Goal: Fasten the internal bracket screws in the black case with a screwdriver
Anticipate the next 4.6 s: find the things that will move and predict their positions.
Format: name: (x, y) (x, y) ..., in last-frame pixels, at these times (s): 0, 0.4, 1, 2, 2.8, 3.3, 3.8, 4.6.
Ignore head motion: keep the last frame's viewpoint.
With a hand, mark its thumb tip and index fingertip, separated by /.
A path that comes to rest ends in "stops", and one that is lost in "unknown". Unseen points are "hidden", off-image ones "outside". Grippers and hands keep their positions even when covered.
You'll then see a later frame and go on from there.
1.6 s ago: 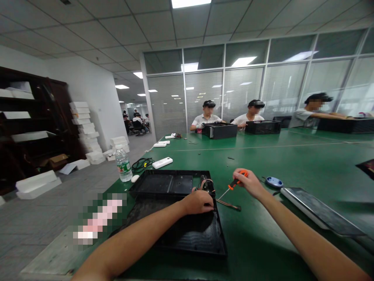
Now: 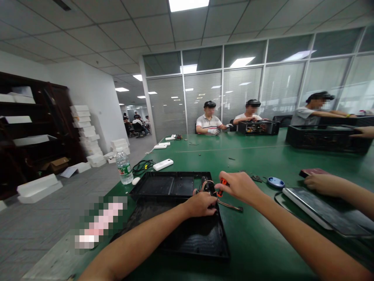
orange-handled screwdriver: (221, 190) (220, 191) (221, 190) (225, 183) (242, 231) (243, 222) (232, 188) (243, 198)
black case half with colored wires: (172, 186) (172, 186) (172, 186) (172, 186) (174, 185) (173, 184) (162, 203) (171, 223)
black case half with brass bracket: (175, 228) (175, 228) (175, 228) (175, 228) (171, 227) (170, 224) (185, 177) (183, 184)
left hand: (215, 212)/(216, 207) (216, 212)/(213, 208) (216, 212)/(216, 207) (215, 210)/(218, 203) (176, 198)/(178, 196) (178, 196)/(180, 193) (165, 232)/(167, 229) (176, 207)/(176, 197)
right hand: (217, 184)/(221, 182) (215, 184)/(223, 184) (217, 183)/(224, 181) (223, 174)/(226, 178) (212, 267)/(220, 257) (216, 249)/(224, 243) (216, 194)/(215, 193) (213, 193)/(212, 193)

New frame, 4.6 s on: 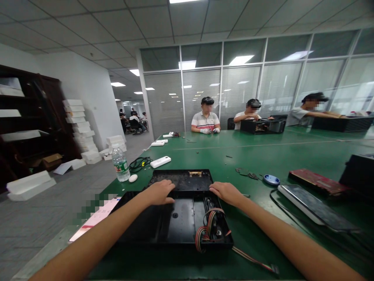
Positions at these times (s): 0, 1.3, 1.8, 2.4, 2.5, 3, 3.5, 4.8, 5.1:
orange-handled screwdriver: (241, 195) (224, 187) (224, 186) (227, 186) (227, 186) (228, 183) (224, 185) (222, 187) (222, 190)
left hand: (174, 204)/(173, 194) (194, 198)/(193, 199) (208, 202)/(211, 202) (209, 205)/(212, 206) (209, 204)/(212, 205) (208, 206)/(217, 195) stops
right hand: (211, 190)/(210, 191) (224, 176)/(224, 169) (223, 176)/(223, 175) (224, 175)/(225, 175) (226, 174)/(226, 175) (235, 170)/(233, 170) (227, 176)/(226, 175) (221, 178)/(227, 182) (222, 182)/(224, 185)

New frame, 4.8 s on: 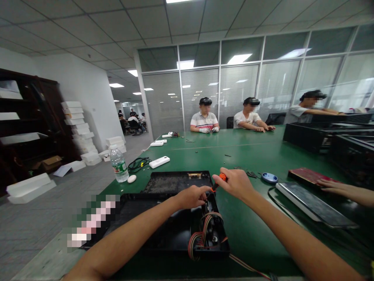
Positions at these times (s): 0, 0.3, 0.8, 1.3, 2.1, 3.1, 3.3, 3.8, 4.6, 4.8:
orange-handled screwdriver: (217, 185) (216, 189) (218, 186) (217, 186) (229, 185) (250, 233) (249, 228) (244, 212) (237, 193) (236, 192)
black case half with colored wires: (162, 225) (162, 225) (162, 225) (162, 225) (162, 225) (164, 233) (165, 229) (165, 210) (166, 185) (167, 180)
black case half with brass bracket: (178, 183) (178, 183) (178, 183) (178, 183) (178, 183) (180, 184) (181, 181) (171, 190) (171, 228) (172, 225)
left hand: (203, 204)/(213, 193) (203, 205)/(213, 192) (203, 204)/(213, 192) (203, 205)/(212, 192) (179, 207)/(184, 204) (176, 198)/(178, 196) (176, 193)/(178, 191) (164, 211)/(162, 212) (165, 267)/(163, 261) (167, 251)/(166, 239)
right hand: (215, 177)/(222, 180) (216, 181)/(218, 183) (220, 180)/(218, 178) (219, 184)/(216, 178) (224, 184)/(223, 187) (218, 270)/(228, 267) (218, 262)/(227, 259) unknown

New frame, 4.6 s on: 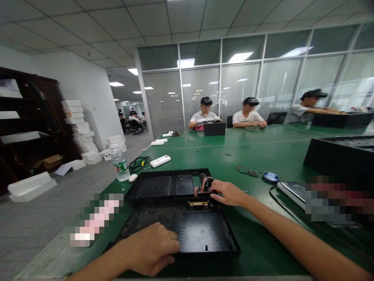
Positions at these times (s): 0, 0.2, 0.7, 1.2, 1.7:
orange-handled screwdriver: (241, 193) (240, 192) (235, 190) (219, 182) (226, 179)
black case half with brass bracket: (175, 228) (176, 225) (173, 219) stops
left hand: (170, 266)/(169, 261) (172, 251)/(171, 239) (167, 194)/(168, 191) (179, 207)/(179, 207) (191, 200)/(190, 202)
right hand: (213, 196)/(211, 194) (211, 198)/(210, 194) (208, 196)/(210, 194) (218, 187)/(215, 183) (223, 176)/(221, 176)

